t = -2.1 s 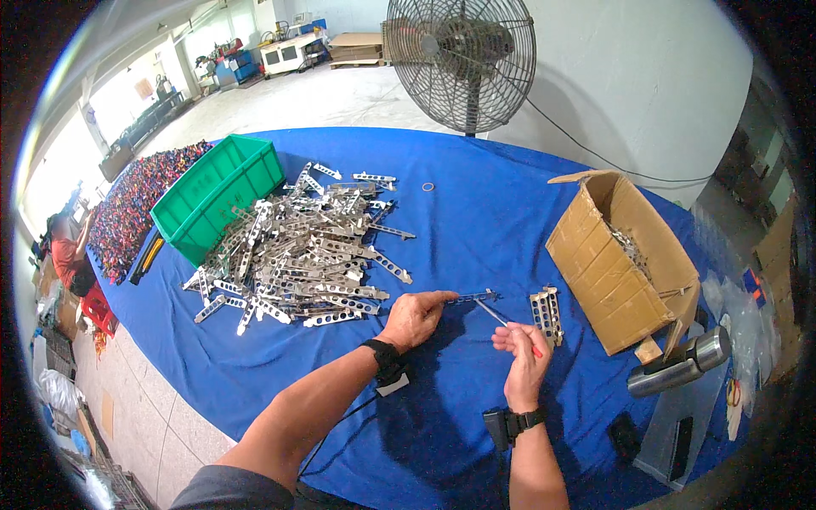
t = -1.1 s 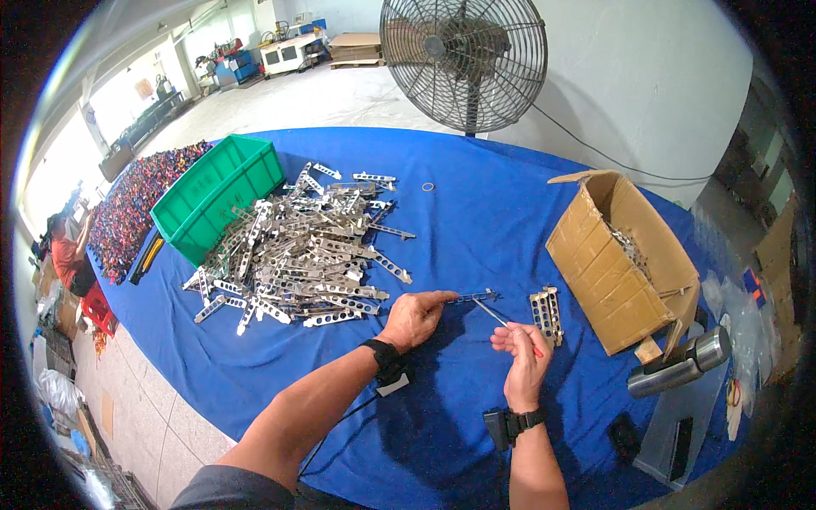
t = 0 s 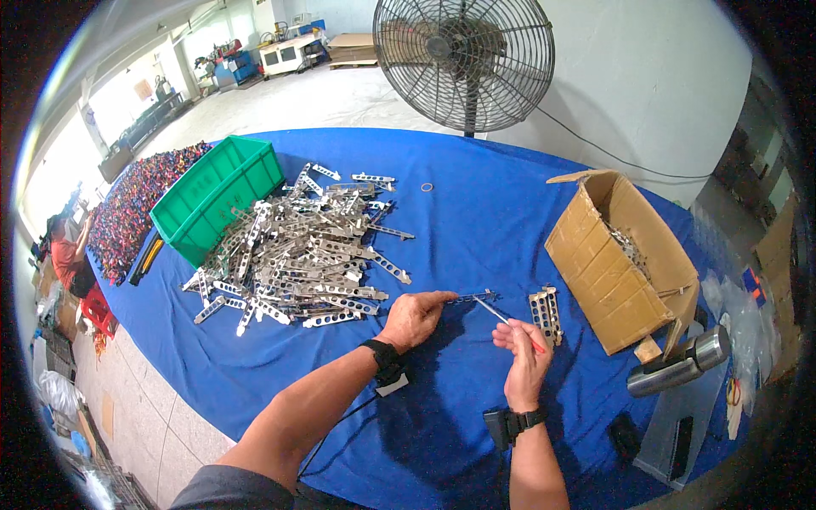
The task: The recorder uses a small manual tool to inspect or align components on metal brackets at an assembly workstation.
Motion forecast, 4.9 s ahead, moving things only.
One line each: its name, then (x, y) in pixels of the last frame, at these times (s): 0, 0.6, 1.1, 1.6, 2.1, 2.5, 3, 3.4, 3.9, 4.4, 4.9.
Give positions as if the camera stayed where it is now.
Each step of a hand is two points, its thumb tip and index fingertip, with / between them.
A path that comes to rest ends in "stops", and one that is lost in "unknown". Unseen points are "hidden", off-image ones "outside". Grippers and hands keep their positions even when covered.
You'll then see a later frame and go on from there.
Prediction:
left hand: (440, 303)/(453, 295) (440, 305)/(453, 295) (439, 304)/(451, 295) (438, 304)/(451, 297) (439, 305)/(452, 297) (440, 304)/(451, 294) (439, 305)/(451, 295) (431, 306)/(440, 298) stops
right hand: (521, 325)/(508, 323) (521, 327)/(509, 322) (523, 329)/(508, 328) (520, 327)/(508, 325) (520, 328)/(508, 326) (520, 327)/(509, 326) (511, 328)/(499, 327) (508, 328)/(493, 328) stops

